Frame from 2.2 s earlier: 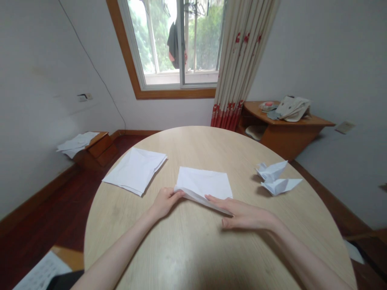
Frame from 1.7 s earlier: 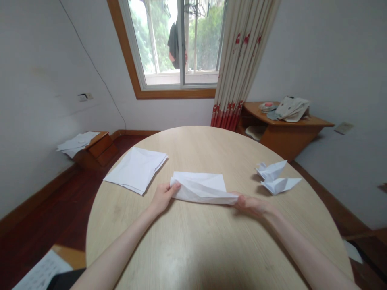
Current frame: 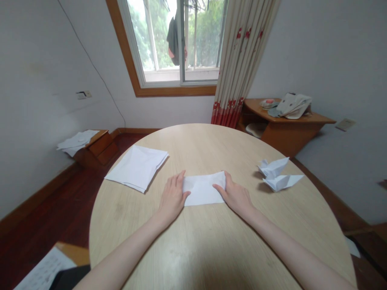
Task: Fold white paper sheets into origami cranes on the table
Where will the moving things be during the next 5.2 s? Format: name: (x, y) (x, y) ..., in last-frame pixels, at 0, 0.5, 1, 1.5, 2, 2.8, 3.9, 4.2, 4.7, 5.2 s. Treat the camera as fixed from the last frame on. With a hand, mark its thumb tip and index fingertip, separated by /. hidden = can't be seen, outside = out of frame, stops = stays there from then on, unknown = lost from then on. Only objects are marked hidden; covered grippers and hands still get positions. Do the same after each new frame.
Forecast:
white square paper sheet: (203, 189) (202, 191) (202, 190) (200, 189) (201, 190) (202, 190) (199, 186) (198, 181) (197, 183) (195, 188)
left hand: (186, 190)/(184, 171) (184, 195)/(196, 183) (200, 200)/(196, 183) (201, 201)/(196, 182) (201, 204)/(197, 182) (186, 208)/(190, 183) (183, 205)/(185, 179) (187, 203)/(187, 181) (187, 187)/(189, 187) (183, 184)/(184, 177)
right hand: (216, 184)/(223, 173) (218, 187)/(209, 177) (205, 199)/(205, 183) (205, 199)/(203, 182) (206, 202)/(204, 181) (221, 203)/(218, 176) (221, 190)/(216, 175) (220, 191)/(205, 187) (210, 195)/(202, 186) (205, 201)/(201, 187)

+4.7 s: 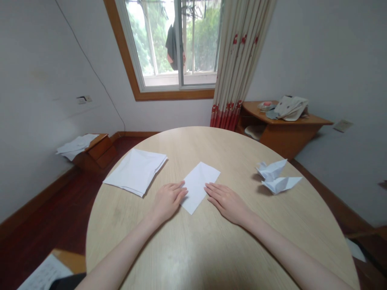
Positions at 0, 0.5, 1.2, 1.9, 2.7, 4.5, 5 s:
white square paper sheet: (197, 186) (194, 192) (195, 192) (199, 194) (201, 198) (201, 194) (202, 195)
left hand: (186, 191)/(188, 191) (182, 188)/(184, 180) (185, 185)/(187, 178) (199, 208)/(206, 195) (198, 212)/(202, 198) unknown
right hand: (210, 198)/(202, 189) (205, 204)/(200, 191) (206, 204)/(199, 191) (219, 193)/(212, 177) (211, 200)/(203, 200) (220, 201)/(201, 200) (219, 199)/(205, 201)

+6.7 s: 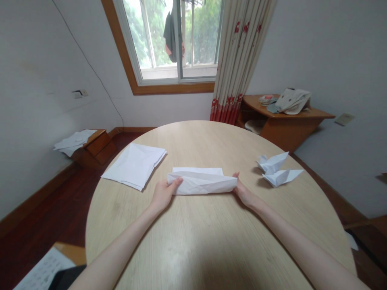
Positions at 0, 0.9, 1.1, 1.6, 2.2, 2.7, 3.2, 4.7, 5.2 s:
white square paper sheet: (201, 182) (201, 186) (201, 186) (201, 189) stops
left hand: (181, 178)/(183, 183) (183, 181)/(179, 190) (189, 186)/(182, 186) (193, 193)/(182, 184) (189, 190)/(187, 172) (193, 195)/(197, 184) (197, 201)/(195, 183) (191, 206)/(194, 185) (178, 208)/(185, 182)
right hand: (232, 171)/(209, 182) (215, 179)/(213, 181) (218, 176)/(217, 177) (218, 177)/(222, 181) (219, 179)/(224, 176) (216, 189)/(205, 178) (204, 199)/(201, 181) (210, 203)/(205, 180) (224, 202)/(216, 175)

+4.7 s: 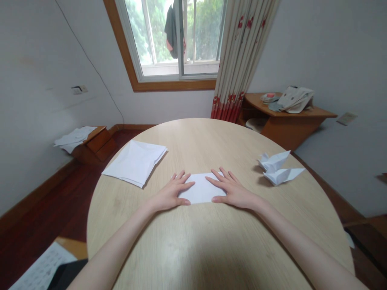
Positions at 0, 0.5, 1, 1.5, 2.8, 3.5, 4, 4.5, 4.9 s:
white square paper sheet: (200, 188) (200, 188) (200, 188) (197, 183) (199, 180) (199, 180) (198, 175) (200, 174) (202, 178)
left hand: (191, 204)/(195, 183) (179, 205)/(185, 179) (180, 205)/(178, 171) (181, 208)/(179, 174) (184, 204)/(188, 172) (177, 175)/(175, 172) (176, 173)/(173, 172) (191, 195)/(195, 190) (201, 217)/(202, 194)
right hand: (210, 201)/(206, 178) (224, 199)/(217, 172) (224, 197)/(218, 172) (222, 181)/(216, 169) (220, 178)/(223, 158) (222, 175)/(222, 160) (222, 182)/(216, 168) (217, 189)/(210, 174) (217, 192)/(205, 190)

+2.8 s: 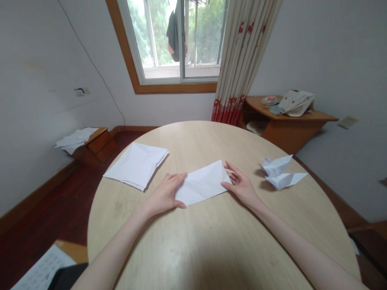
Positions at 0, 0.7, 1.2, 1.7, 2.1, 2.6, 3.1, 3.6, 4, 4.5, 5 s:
left hand: (186, 207)/(189, 175) (179, 178)/(176, 175) (178, 177)/(175, 175) (193, 198)/(197, 194) (203, 222)/(204, 198) (191, 203)/(203, 193) (194, 202)/(202, 192) (189, 192)/(194, 191) (189, 189)/(186, 192) (189, 190)/(181, 192) (191, 192)/(180, 190)
right hand: (222, 182)/(225, 161) (224, 178)/(224, 164) (224, 185)/(218, 172) (219, 193)/(213, 178) (219, 196)/(207, 194) (215, 202)/(209, 196) (216, 197)/(208, 193) (217, 191)/(212, 195) (219, 188)/(222, 196) (217, 187)/(220, 192) (215, 184)/(222, 190)

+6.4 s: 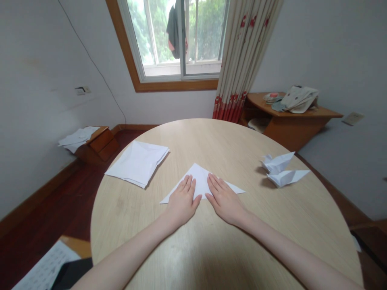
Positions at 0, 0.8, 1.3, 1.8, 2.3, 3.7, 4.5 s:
white square paper sheet: (200, 184) (200, 185) (199, 183) (199, 181) (200, 181) (189, 176) (189, 176)
left hand: (200, 195)/(195, 181) (201, 195)/(195, 180) (199, 194)/(196, 179) (193, 190)/(190, 174) (193, 190)/(195, 179) (196, 195)/(202, 185) (200, 199)/(201, 185)
right hand: (206, 194)/(206, 179) (205, 195)/(205, 178) (206, 193)/(203, 178) (212, 188)/(205, 177) (212, 189)/(209, 176) (203, 202)/(200, 182) (206, 199)/(206, 179)

